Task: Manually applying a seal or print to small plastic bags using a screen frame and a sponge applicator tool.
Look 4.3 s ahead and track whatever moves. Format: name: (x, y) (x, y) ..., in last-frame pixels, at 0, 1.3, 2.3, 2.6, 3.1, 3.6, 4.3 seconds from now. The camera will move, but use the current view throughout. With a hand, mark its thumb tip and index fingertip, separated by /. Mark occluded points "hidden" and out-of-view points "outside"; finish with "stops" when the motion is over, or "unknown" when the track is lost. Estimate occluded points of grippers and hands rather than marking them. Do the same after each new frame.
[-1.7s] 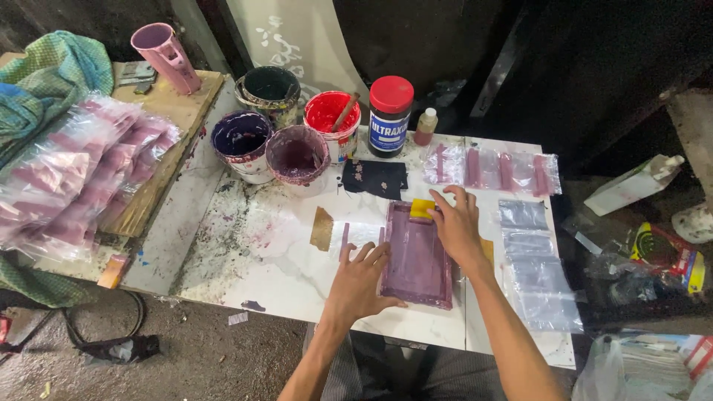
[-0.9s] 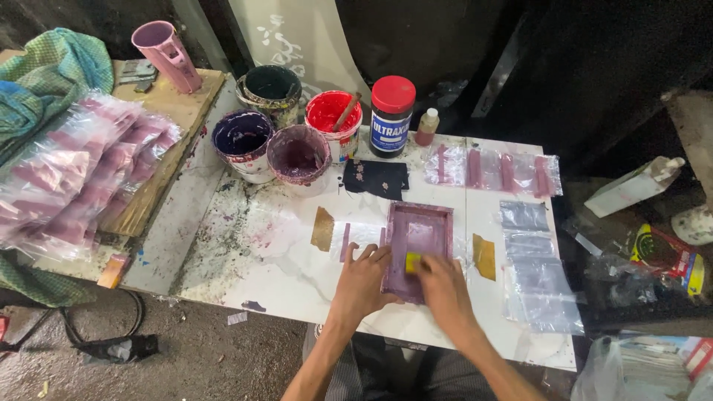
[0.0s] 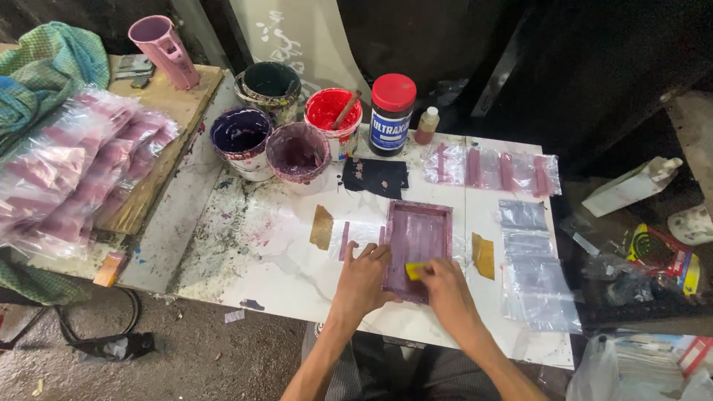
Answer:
yellow sponge applicator: (416, 271) (423, 220) (415, 264) (418, 265) (412, 223) (410, 276) (421, 243)
right hand: (423, 280)/(417, 280) (427, 223)/(423, 221) (426, 278)/(419, 274) (438, 279)/(414, 264) (415, 226)/(411, 224) (421, 279)/(413, 286) (432, 248)/(420, 249)

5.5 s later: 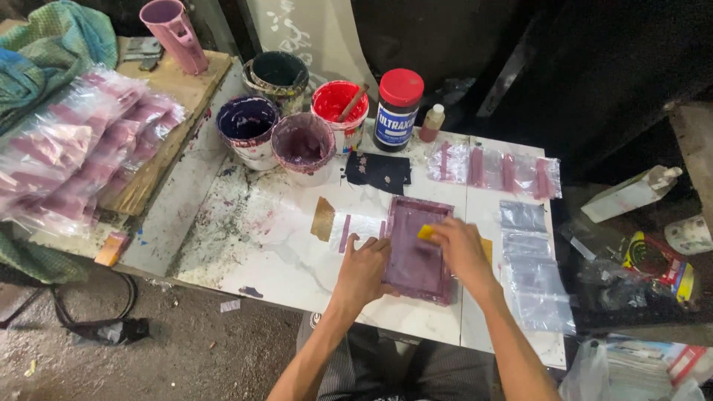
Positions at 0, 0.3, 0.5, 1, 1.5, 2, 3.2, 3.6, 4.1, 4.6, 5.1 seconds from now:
yellow sponge applicator: (428, 233) (424, 210) (423, 210) (462, 211) stops
purple-stained screen printing frame: (419, 248) (418, 249) (418, 248) (419, 249) (417, 248) (417, 246) (417, 247) (427, 242) (455, 249) stops
left hand: (392, 293)/(389, 251) (393, 293)/(390, 253) (392, 293)/(390, 252) (388, 268)/(386, 246) (354, 255)/(363, 245) (357, 253)/(362, 251) (358, 250)/(361, 258) stops
right hand: (431, 235)/(424, 235) (427, 212)/(422, 210) (426, 211)/(423, 207) (463, 219)/(454, 211) (445, 273)/(451, 255) (443, 276)/(452, 252) (442, 274)/(452, 251) (453, 273)/(460, 247) (486, 277)/(492, 255) (483, 284)/(491, 259) (483, 284)/(490, 260)

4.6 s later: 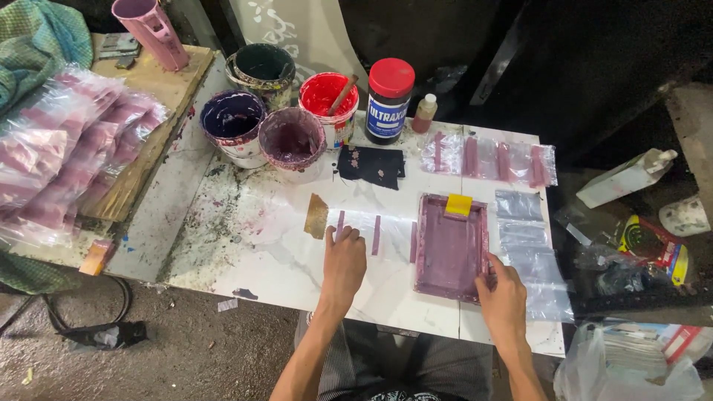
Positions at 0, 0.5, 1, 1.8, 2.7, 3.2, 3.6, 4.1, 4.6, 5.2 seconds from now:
yellow sponge applicator: (458, 206) (458, 206) (458, 206) (458, 206) (458, 206) (461, 203) (457, 204) (456, 266) (455, 217) (460, 245)
left hand: (353, 248)/(358, 255) (353, 248)/(358, 256) (351, 248)/(358, 257) (352, 248)/(358, 258) (348, 241)/(357, 231) (439, 296)/(428, 262) (436, 295)/(426, 264) (437, 297)/(423, 269) (434, 297)/(421, 274) (434, 298)/(421, 279)
right hand: (481, 278)/(489, 252) (481, 278)/(488, 252) (482, 277)/(487, 251) (480, 277)/(487, 251) (482, 268)/(489, 252) (473, 204)/(470, 188) (463, 207)/(456, 199) (464, 274)/(453, 266) (469, 224)/(458, 219) (483, 259)/(451, 247)

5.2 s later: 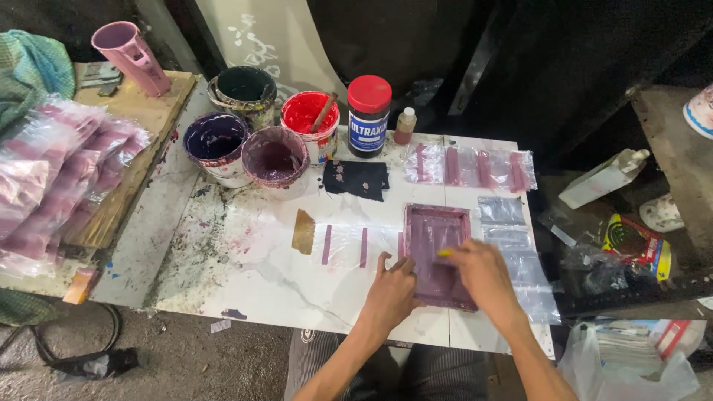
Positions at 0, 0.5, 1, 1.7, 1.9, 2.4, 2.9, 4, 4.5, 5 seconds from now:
yellow sponge applicator: (444, 253) (430, 237) (442, 250) (433, 217) (431, 226) (435, 283) (432, 246) (431, 289) (444, 226) (438, 213)
left hand: (423, 306)/(409, 288) (422, 304)/(408, 288) (424, 305)/(408, 287) (422, 304)/(407, 287) (421, 302)/(408, 288) (420, 302)/(406, 290) (417, 304)/(410, 284) (416, 297)/(407, 289) (420, 302)/(409, 290) (411, 294)/(406, 292)
right hand: (467, 265)/(436, 255) (449, 246)/(430, 237) (453, 257)/(439, 252) (444, 217)/(436, 224) (442, 231)/(433, 233) (439, 295)/(434, 297) (433, 254)/(431, 258) (443, 293)/(434, 290) (446, 224)/(444, 230) (441, 213)/(436, 200)

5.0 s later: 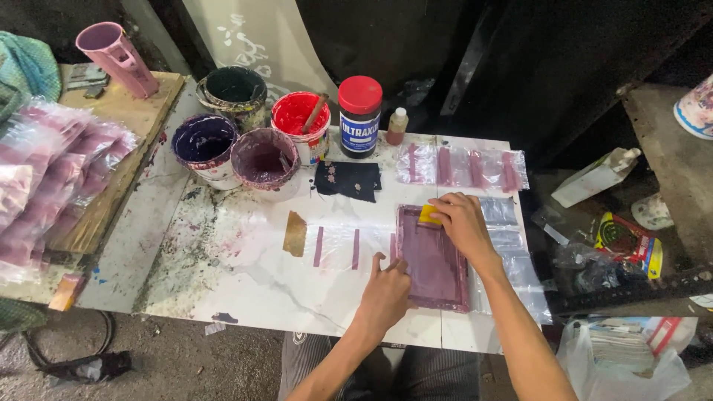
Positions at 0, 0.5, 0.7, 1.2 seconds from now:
left hand: (404, 297)/(398, 295) (414, 302)/(401, 282) (371, 277)/(389, 257) (369, 276)/(376, 273)
right hand: (433, 215)/(429, 202) (481, 249)/(474, 240) (464, 278)/(471, 259) (459, 288)/(464, 264)

